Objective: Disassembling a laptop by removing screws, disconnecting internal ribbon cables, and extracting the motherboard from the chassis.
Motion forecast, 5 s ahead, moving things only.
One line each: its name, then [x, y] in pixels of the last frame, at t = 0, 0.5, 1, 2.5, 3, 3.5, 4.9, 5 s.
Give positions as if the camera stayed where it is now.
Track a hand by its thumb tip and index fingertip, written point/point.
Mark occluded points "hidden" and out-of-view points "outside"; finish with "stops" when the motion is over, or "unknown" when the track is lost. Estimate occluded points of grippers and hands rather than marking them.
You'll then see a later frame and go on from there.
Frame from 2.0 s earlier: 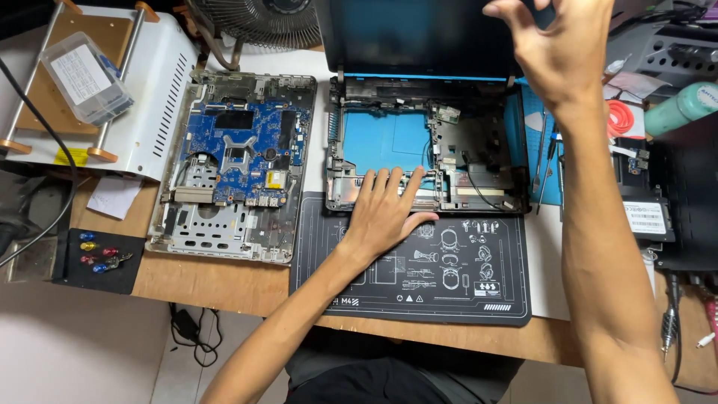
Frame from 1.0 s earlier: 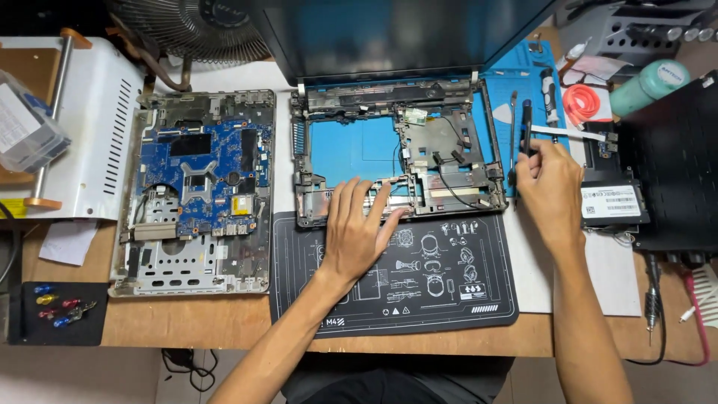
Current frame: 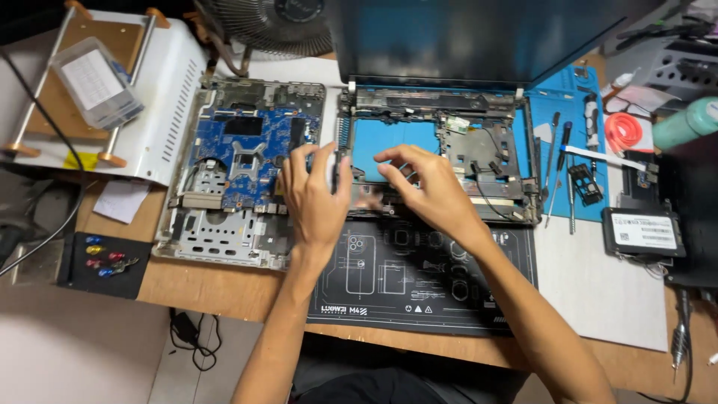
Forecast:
blue laptop motherboard: [251, 160] [251, 160] [254, 158] [435, 278] [443, 286] [419, 282] [312, 209] [311, 208]
open laptop chassis with screen: [438, 114] [438, 114] [438, 114] hidden [438, 113] [334, 128] [208, 144] [208, 144]
left hand: [346, 160]/[334, 149] [227, 162]/[210, 151] [231, 156]/[221, 140] unknown
right hand: [382, 167]/[376, 158] [297, 155]/[298, 140] [292, 159]/[302, 134] [478, 244]/[456, 231] [488, 253]/[468, 238] [454, 241]/[440, 207] [317, 160]/[317, 145] [317, 161]/[320, 145]

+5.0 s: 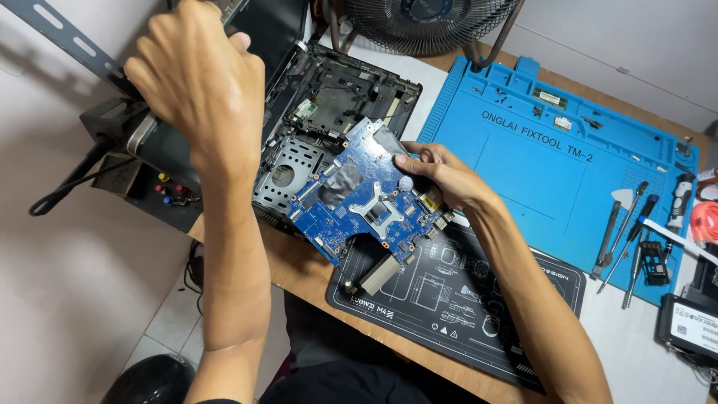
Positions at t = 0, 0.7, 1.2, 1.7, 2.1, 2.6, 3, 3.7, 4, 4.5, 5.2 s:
blue laptop motherboard: [368, 202] [393, 203] [543, 161] [542, 156] [608, 126] [561, 148] [541, 157] [527, 167] [528, 171] [549, 176] [563, 180]
open laptop chassis with screen: [286, 112] [291, 111] [260, 118] stops
ADATA SSD with green label: [696, 328] [696, 328] [696, 328] [696, 328] [696, 328] [696, 328] [696, 328] [696, 328] [696, 328] [684, 321] outside
left hand: [226, 51]/[223, 44] [272, 22]/[236, 17] [495, 109]/[491, 94] [487, 115]/[492, 100] [513, 98]/[516, 70] [514, 113]/[512, 94] [513, 116]/[502, 96] [492, 118]/[484, 108] [496, 125]/[476, 102] [521, 158]/[516, 129] [655, 296]/[671, 310]
right hand: [395, 161]/[395, 145] [420, 161]/[412, 137] [573, 142]/[568, 141] [584, 154]/[576, 153] [635, 133]/[651, 119] [533, 195]/[501, 169] [611, 175]/[606, 161] outside outside [664, 324]/outside outside

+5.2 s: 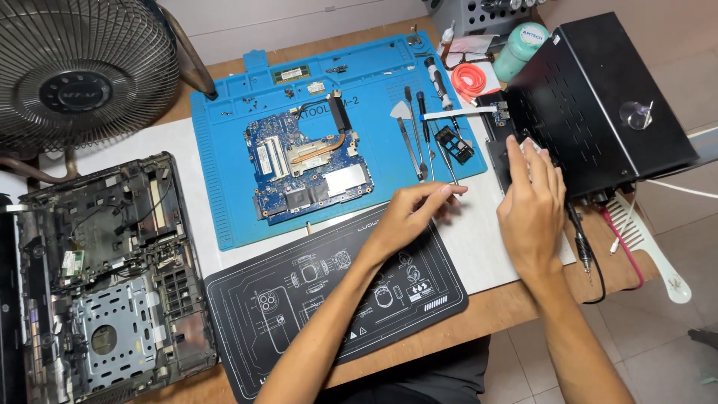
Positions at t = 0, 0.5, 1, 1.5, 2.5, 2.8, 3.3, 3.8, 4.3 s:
ADATA SSD with green label: [530, 157] [435, 187] [374, 153] [272, 131] [270, 122] [261, 122] [275, 117] [273, 124] [286, 127]
black drive caddy: [501, 164] [501, 164] [509, 155] [339, 94] [284, 121] [277, 123] [271, 117] [270, 125] [282, 132]
left hand: [449, 191]/[468, 191] [421, 173]/[432, 165] [355, 148]/[363, 128] [244, 136]/[271, 111] [284, 129]/[248, 95] [269, 127]/[229, 93] [287, 138]/[256, 91] [283, 138]/[250, 94] [269, 130]/[265, 113]
right hand: [521, 181]/[511, 140] [464, 207]/[475, 173] [488, 173]/[537, 124] [353, 96]/[349, 65] [301, 127]/[289, 83] [296, 138]/[287, 88] [288, 149]/[283, 98] [281, 162]/[275, 108] [303, 128]/[287, 110]

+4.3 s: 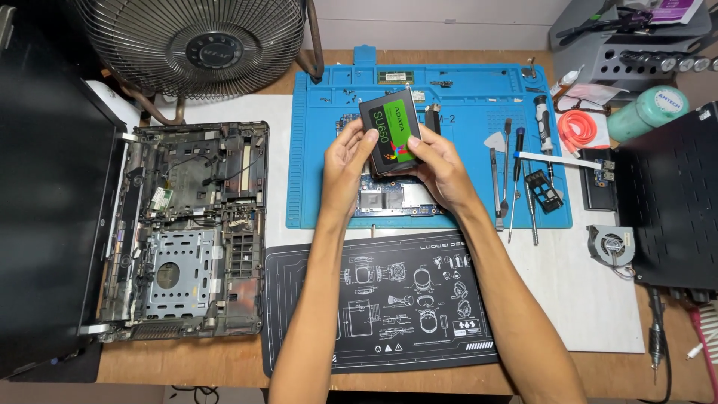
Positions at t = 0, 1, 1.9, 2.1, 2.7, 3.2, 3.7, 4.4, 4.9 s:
ADATA SSD with green label: [392, 132] [376, 150] [362, 140] [359, 139] [350, 150] [351, 149] [359, 139] [362, 139] [351, 143]
black drive caddy: [394, 139] [379, 152] [364, 142] [360, 142] [351, 152] [352, 151] [362, 137] [365, 139] [420, 104]
left hand: [377, 132]/[376, 114] [392, 155]/[385, 140] [381, 139]/[372, 109] [376, 137]/[364, 107] [369, 138]/[358, 113] [373, 139]/[362, 117] [368, 130]/[344, 114] [367, 144]/[349, 97] [317, 125]/[334, 95]
right hand: [409, 138]/[395, 116] [400, 145]/[392, 143] [398, 143]/[400, 124] [395, 145]/[394, 128] [385, 166]/[386, 149] [387, 165]/[384, 152] [385, 158]/[389, 144] [375, 167]/[371, 140] [453, 115]/[429, 105]

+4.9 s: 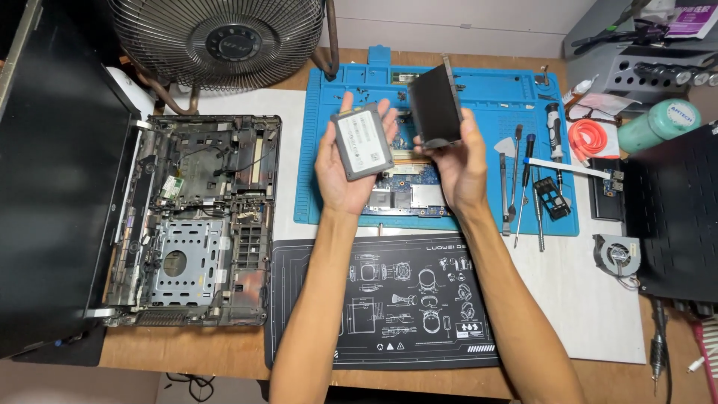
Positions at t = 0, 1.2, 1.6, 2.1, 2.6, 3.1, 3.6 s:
ADATA SSD with green label: [362, 141] [349, 128] [363, 125] [371, 129] [392, 122] [401, 126] [390, 118]
black drive caddy: [435, 105] [379, 126] [376, 125] [377, 129] [396, 121] [403, 128] [393, 121]
left hand: [330, 122]/[348, 94] [321, 120]/[319, 92] [358, 120]/[344, 85] [367, 123]/[353, 87] [379, 126]/[360, 85] [374, 129]/[377, 123] [390, 137]/[385, 124]
right hand: [467, 119]/[443, 107] [393, 152]/[390, 124] [384, 157]/[383, 125] [379, 162]/[378, 129] [409, 138]/[396, 123] [423, 131]/[411, 128] [406, 129]/[406, 120]

